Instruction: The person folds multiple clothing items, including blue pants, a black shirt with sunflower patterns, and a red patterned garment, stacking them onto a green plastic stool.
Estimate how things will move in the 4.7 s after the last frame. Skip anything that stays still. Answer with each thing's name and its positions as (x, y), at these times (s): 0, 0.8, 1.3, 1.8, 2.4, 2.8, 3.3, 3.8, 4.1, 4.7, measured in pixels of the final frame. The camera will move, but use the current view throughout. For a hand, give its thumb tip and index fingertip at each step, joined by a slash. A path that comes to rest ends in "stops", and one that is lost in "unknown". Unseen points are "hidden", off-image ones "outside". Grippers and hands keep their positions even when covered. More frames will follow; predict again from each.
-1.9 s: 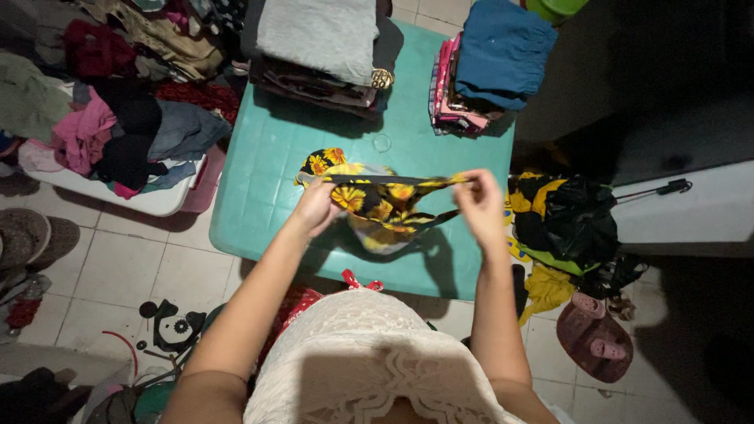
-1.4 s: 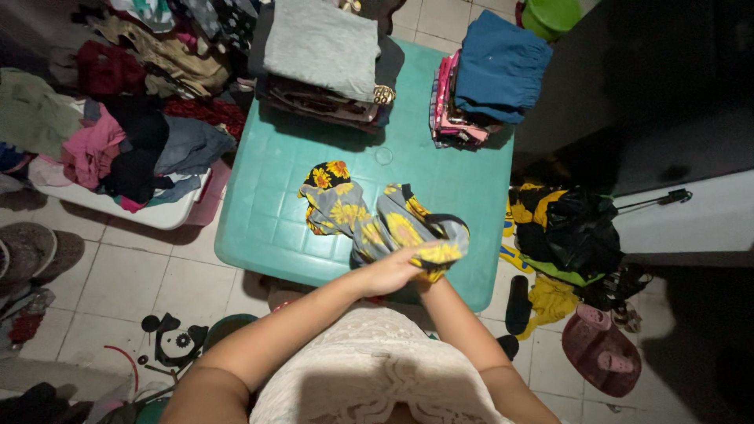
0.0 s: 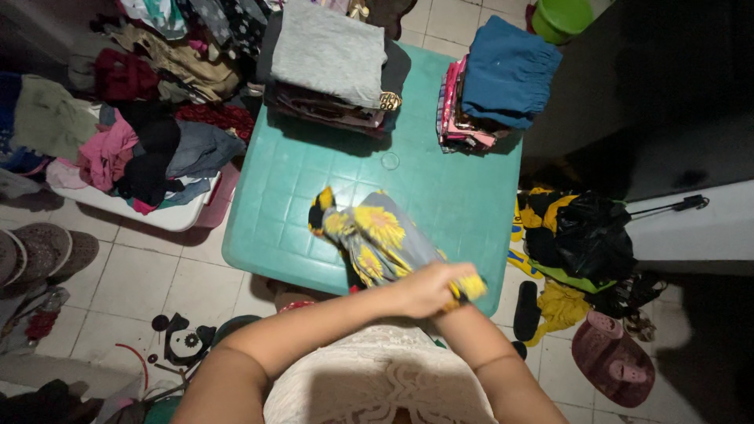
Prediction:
black sunflower-print top: (386, 243) (403, 237) (395, 218) (420, 218) (398, 225) (386, 239) (392, 212) (418, 201) (399, 195) (304, 216)
left hand: (449, 292)/(474, 279) (450, 301)/(461, 281) (415, 257)/(435, 233) (467, 320)/(485, 315) (440, 270)/(453, 260) (351, 203)/(367, 197) (251, 200)/(258, 193) (408, 232)/(411, 198) (355, 204)/(364, 184) (144, 162)/(146, 187)
right hand: (405, 219)/(376, 211) (421, 226)/(397, 219) (429, 212)/(407, 202) (440, 213)/(419, 205) (387, 206)/(366, 203) (395, 232)/(381, 231) (556, 196)/(539, 187) (411, 222)/(420, 190) (402, 216)/(409, 194) (437, 241)/(437, 238)

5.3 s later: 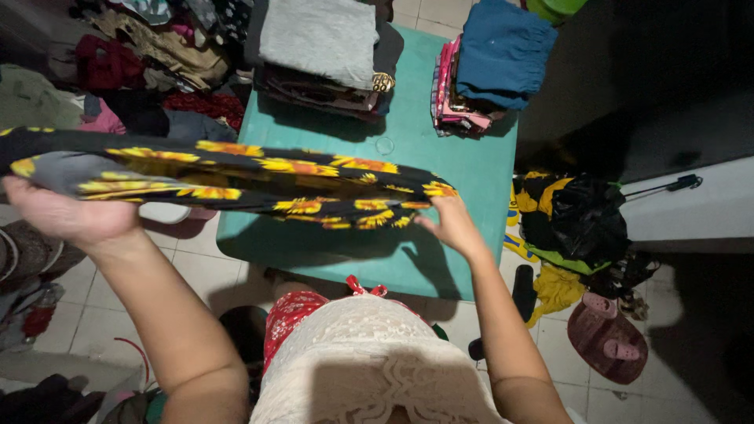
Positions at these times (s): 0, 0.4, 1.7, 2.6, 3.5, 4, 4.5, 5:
black sunflower-print top: (253, 183) (300, 195) (405, 210) (342, 229) (382, 175) (362, 191) (379, 168) (374, 257)
left hand: (16, 162)/(45, 137) (81, 152)/(102, 140) (277, 177)/(285, 180) (158, 179)/(179, 180) (201, 158)/(169, 127) (141, 167)/(138, 149) (55, 118)/(62, 108) (169, 219)/(192, 220)
right hand: (418, 221)/(429, 205) (489, 192)/(493, 191) (498, 195)/(500, 195) (494, 252)/(498, 255) (640, 197)/(641, 200) (592, 191)/(588, 180) (730, 216)/(750, 218) (562, 250)/(556, 254)

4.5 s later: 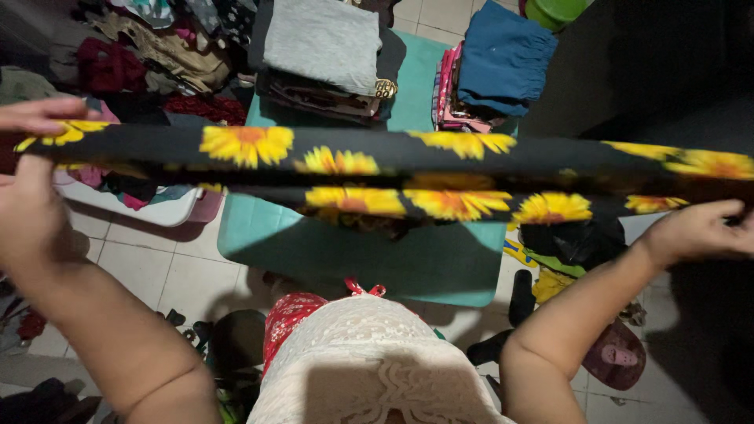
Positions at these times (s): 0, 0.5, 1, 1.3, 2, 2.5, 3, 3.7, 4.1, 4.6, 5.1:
black sunflower-print top: (377, 174) (377, 262) (371, 227) (370, 243) (384, 207) (373, 167) (370, 167) (374, 173) (399, 116) (383, 139) (403, 166)
left hand: (56, 142)/(61, 132) (172, 234)/(195, 234) (292, 217)/(304, 216) (306, 239)/(304, 238) (303, 210)/(325, 220) (224, 159)/(234, 123) (224, 109)/(239, 105) (233, 122)/(246, 116) (168, 34)/(191, 53) (162, 47)/(179, 53) (242, 103)/(250, 100)
right hand: (733, 206)/(753, 207) (565, 247)/(559, 252) (442, 221)/(437, 226) (444, 245)/(447, 239) (439, 217)/(437, 226) (519, 178)/(517, 148) (516, 130)/(501, 122) (513, 141)/(495, 136) (630, 97)/(616, 90) (598, 109)/(573, 98) (581, 123)/(565, 111)

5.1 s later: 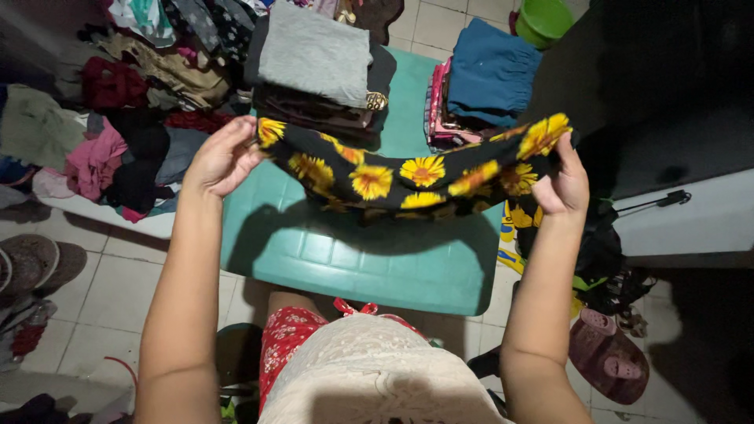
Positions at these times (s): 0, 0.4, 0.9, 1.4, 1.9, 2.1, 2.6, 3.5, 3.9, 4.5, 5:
black sunflower-print top: (401, 179) (402, 161) (378, 164) (407, 174) (422, 159) (418, 167) (400, 217) (412, 199) (406, 201) (439, 229) (433, 221)
left hand: (248, 124)/(255, 120) (255, 127)/(245, 110) (208, 113)/(200, 91) (264, 124)/(284, 115) (270, 60)/(294, 64) (271, 76)/(293, 74) (165, 189)/(169, 175) (413, 239)/(419, 215) (414, 240)/(417, 215) (390, 244)/(382, 215) (340, 212)/(326, 195)
right hand: (566, 134)/(550, 124) (553, 141)/(546, 125) (566, 137)/(558, 136) (560, 158)/(551, 152) (601, 157)/(584, 146) (598, 162)/(578, 150) (659, 281)/(650, 261) (412, 237)/(423, 200) (413, 236)/(425, 205) (500, 223)/(498, 213) (515, 236)/(545, 211)

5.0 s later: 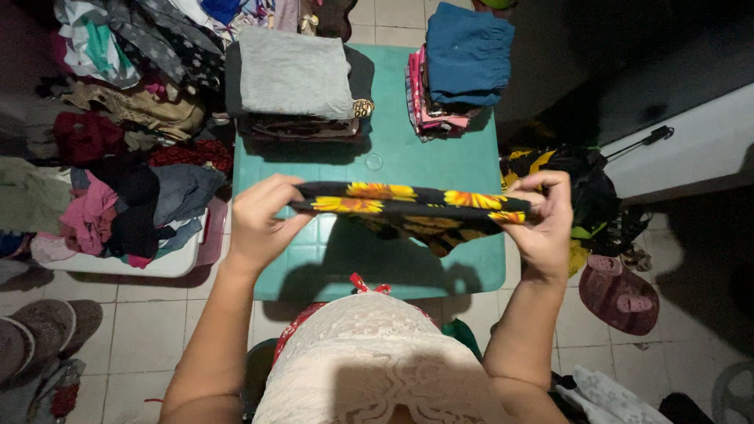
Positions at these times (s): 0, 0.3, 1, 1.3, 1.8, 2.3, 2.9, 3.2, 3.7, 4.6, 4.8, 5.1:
black sunflower-print top: (410, 212) (403, 267) (401, 167) (390, 220) (389, 223) (394, 209) (400, 214) (391, 200) (319, 63) (314, 57) (292, 56) (292, 56)
left hand: (314, 214)/(296, 199) (316, 292)/(316, 273) (325, 203)/(330, 191) (329, 277)/(329, 267) (335, 227)/(336, 223) (364, 181)/(343, 174) (385, 189)/(373, 189) (364, 167)/(354, 161) (261, 18)/(245, 13) (264, 28)/(241, 5) (303, 43)/(292, 14) (303, 52)/(295, 25)
right hand: (494, 217)/(522, 189) (503, 274)/(502, 259) (481, 219)/(478, 208) (431, 280)/(429, 276) (435, 244)/(437, 244) (424, 193)/(454, 182) (427, 197)/(439, 195) (428, 175)/(435, 172) (356, 27)/(369, 23) (349, 32)/(359, 7) (315, 36)/(308, 12) (309, 50)/(303, 29)

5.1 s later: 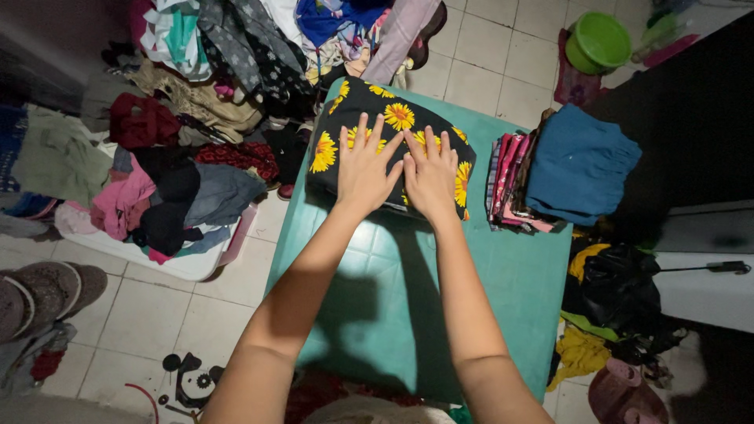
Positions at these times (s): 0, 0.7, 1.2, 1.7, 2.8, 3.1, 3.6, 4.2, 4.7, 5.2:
red and black patterned garment: (236, 158) (236, 158) (236, 158) (236, 158) (245, 158) (234, 162) (178, 225) (265, 278) (393, 370) (432, 343)
left hand: (402, 163)/(402, 131) (332, 281)/(327, 267) (281, 346)/(283, 341) (189, 266)/(190, 261) (186, 227)/(180, 215) (188, 245)/(186, 238) (167, 242)/(184, 239) (204, 283)/(183, 245) (312, 371)/(301, 341) (314, 360)/(317, 336)
right hand: (407, 158)/(407, 132) (421, 252)/(425, 240) (357, 291)/(352, 288) (194, 268)/(190, 261) (216, 159)/(225, 150) (220, 188)/(227, 181) (131, 254)/(139, 251) (258, 313)/(252, 285) (493, 384)/(497, 387) (565, 368)/(571, 368)

